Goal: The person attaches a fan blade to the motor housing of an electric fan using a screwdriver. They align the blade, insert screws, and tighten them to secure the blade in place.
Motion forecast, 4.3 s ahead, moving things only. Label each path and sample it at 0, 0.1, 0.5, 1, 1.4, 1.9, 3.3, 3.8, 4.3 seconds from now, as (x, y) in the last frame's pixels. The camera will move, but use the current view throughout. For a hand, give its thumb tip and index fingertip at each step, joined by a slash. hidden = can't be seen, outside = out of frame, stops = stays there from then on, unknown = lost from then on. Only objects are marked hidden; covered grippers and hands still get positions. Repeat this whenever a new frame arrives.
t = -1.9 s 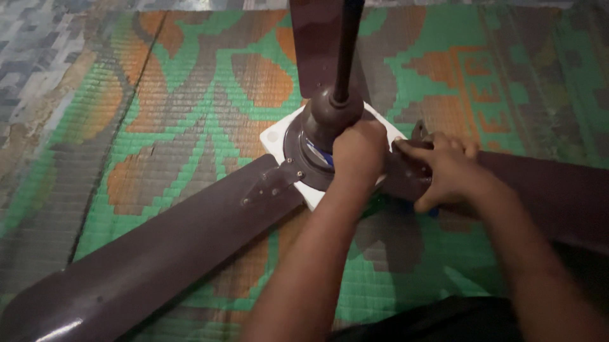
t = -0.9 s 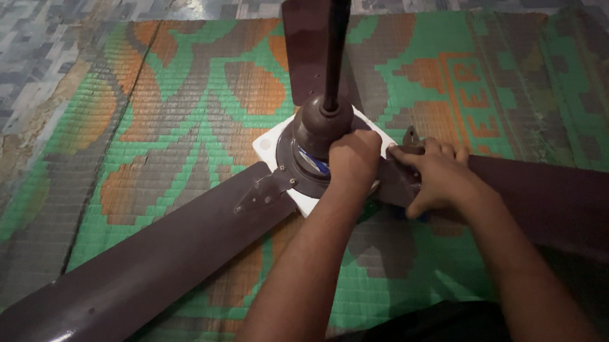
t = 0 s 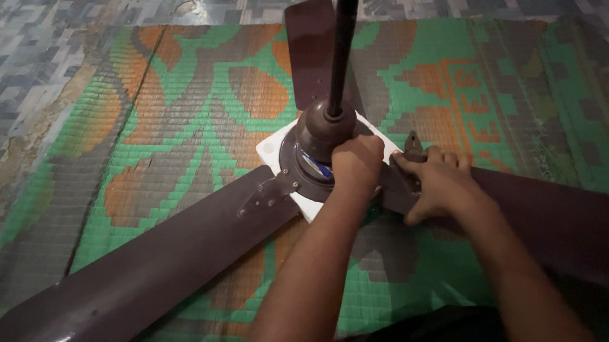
dark brown fan blade: (535, 215) (536, 215) (537, 218) (538, 218) (540, 226) (541, 224) (544, 218) stops

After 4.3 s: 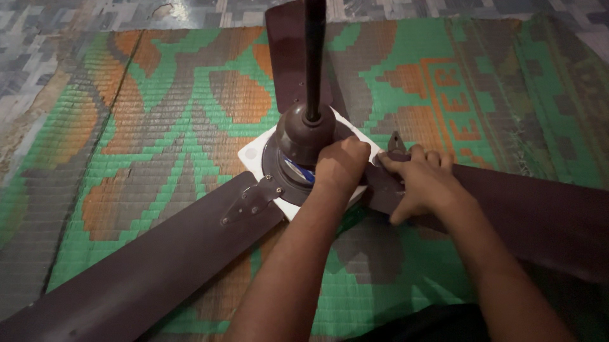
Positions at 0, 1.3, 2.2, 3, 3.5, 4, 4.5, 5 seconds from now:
dark brown fan blade: (523, 216) (526, 229) (527, 231) (527, 228) (529, 232) (534, 226) (532, 228) (520, 208)
left hand: (354, 156)/(358, 159) (361, 162)/(359, 159) (356, 152)/(357, 154) (364, 190)/(353, 187) (364, 204)/(371, 209) (381, 185)/(383, 206) (384, 183)/(387, 205) (392, 186)/(402, 188)
right hand: (399, 228)/(381, 158) (397, 229)/(381, 160) (396, 228)/(382, 158) (393, 225)/(381, 156) (388, 222)/(379, 151) (390, 218)/(381, 146) (394, 217)/(382, 145) (375, 157)/(369, 144)

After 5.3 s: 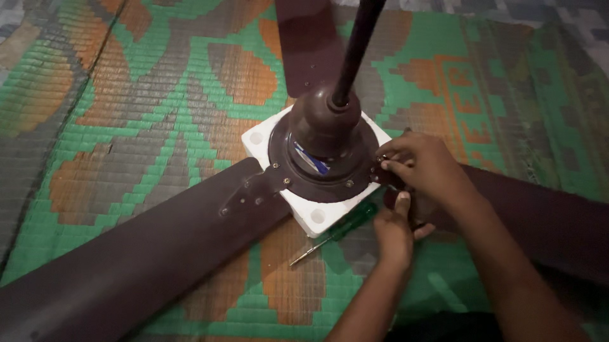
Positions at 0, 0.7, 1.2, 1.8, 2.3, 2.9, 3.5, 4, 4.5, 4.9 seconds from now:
dark brown fan blade: (538, 220) (530, 212) (531, 214) (516, 215) (512, 207) (516, 210) (535, 229) (540, 214) (540, 208) (511, 183)
left hand: (404, 195)/(412, 195) (404, 191)/(412, 193) (407, 189)/(414, 195) (409, 189)/(415, 202) (417, 188)/(424, 196) (446, 193)/(444, 191) (425, 193)/(429, 178) (397, 197)/(403, 173) (325, 166)/(339, 158) (334, 168)/(346, 160)
right hand: (385, 163)/(376, 152) (386, 161)/(377, 152) (390, 159)/(380, 149) (393, 157)/(386, 148) (399, 155)/(392, 145) (403, 152)/(392, 141) (393, 179)/(384, 139) (404, 158)/(387, 133) (400, 164)/(385, 138) (402, 184)/(383, 146)

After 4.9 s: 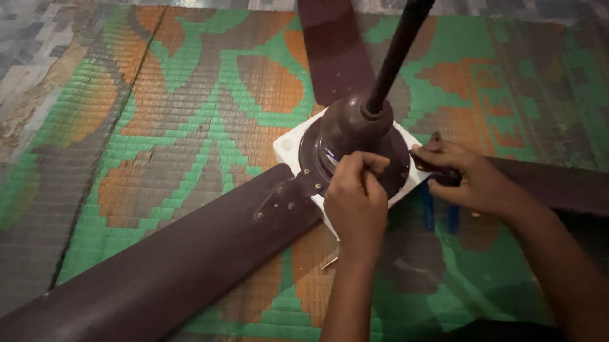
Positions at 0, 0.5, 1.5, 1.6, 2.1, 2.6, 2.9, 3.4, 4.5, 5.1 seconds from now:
dark brown fan blade: (552, 185) (541, 190) (540, 214) (543, 216) (549, 217) (549, 210) (553, 212) (550, 216) (556, 237) (560, 240)
left hand: (365, 172)/(378, 164) (368, 172)/(381, 164) (375, 178)/(386, 173) (387, 185)/(394, 187) (468, 239)/(459, 220) (451, 212)/(451, 213) (443, 210)/(444, 209) (439, 213)/(444, 218) (429, 207)/(435, 225) (431, 209)/(436, 227)
right hand: (433, 187)/(412, 148) (425, 203)/(407, 159) (413, 205)/(403, 163) (407, 204)/(403, 163) (413, 209)/(407, 161) (415, 210)/(406, 168) (417, 208)/(408, 162) (414, 210)/(409, 178) (406, 168)/(406, 161) (407, 168)/(405, 160)

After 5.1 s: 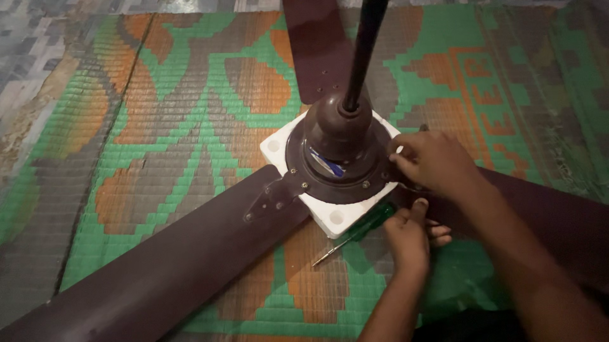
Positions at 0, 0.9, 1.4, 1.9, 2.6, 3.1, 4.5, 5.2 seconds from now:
dark brown fan blade: (546, 224) (549, 217) (548, 214) (545, 218) (542, 220) (533, 223) (526, 215) (559, 223)
green-handled screwdriver: (355, 234) (355, 234) (355, 234) (355, 234) (355, 234) (340, 244) (466, 121) (423, 126)
right hand: (393, 160)/(392, 152) (391, 161)/(399, 157) (395, 161)/(401, 155) (391, 163)/(396, 150) (372, 215)/(367, 207) (370, 232)/(370, 231) (470, 108)/(484, 88) (419, 113)/(429, 97)

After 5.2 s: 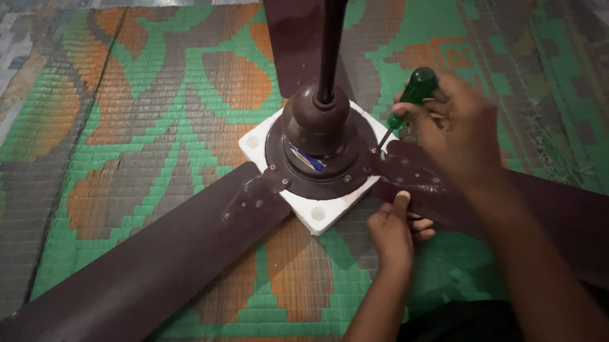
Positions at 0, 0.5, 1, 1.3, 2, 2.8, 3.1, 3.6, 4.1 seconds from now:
dark brown fan blade: (538, 211) (535, 211) (538, 211) (536, 210) (517, 206) (533, 208) (531, 207) (523, 207) (534, 210)
green-handled screwdriver: (400, 116) (394, 117) (399, 115) (394, 116) (388, 112) (385, 112) (398, 114) (399, 111) (393, 106)
right hand: (395, 104)/(405, 87) (390, 105)/(405, 90) (395, 102)/(409, 84) (385, 108)/(408, 85) (371, 98)/(379, 81) (382, 101)/(394, 81) (387, 96)/(416, 82) (385, 80)/(383, 80) (394, 90)/(394, 83)

